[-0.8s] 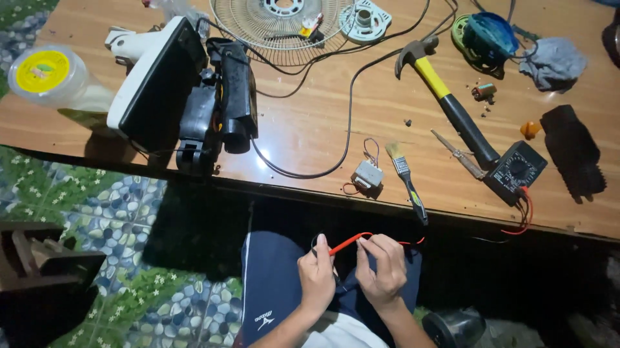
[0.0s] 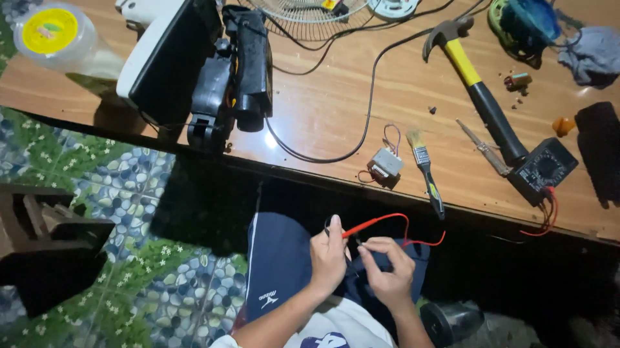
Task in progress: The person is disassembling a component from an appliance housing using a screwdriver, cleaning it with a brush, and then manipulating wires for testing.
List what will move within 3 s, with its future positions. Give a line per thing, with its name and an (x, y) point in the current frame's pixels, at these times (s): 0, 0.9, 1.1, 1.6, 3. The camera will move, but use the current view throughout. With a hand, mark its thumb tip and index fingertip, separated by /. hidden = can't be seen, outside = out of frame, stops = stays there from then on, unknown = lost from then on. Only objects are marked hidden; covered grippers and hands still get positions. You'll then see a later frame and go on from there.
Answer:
red multimeter probe with lead: (359, 227) (363, 231) (362, 231) (355, 230) (362, 246)
black multimeter probe with lead: (359, 243) (363, 249) (355, 257) (347, 269) hidden
right hand: (361, 248)/(364, 249) (365, 252)/(365, 247) (356, 264)/(352, 258) (349, 271)/(345, 253) (382, 248)/(372, 236)

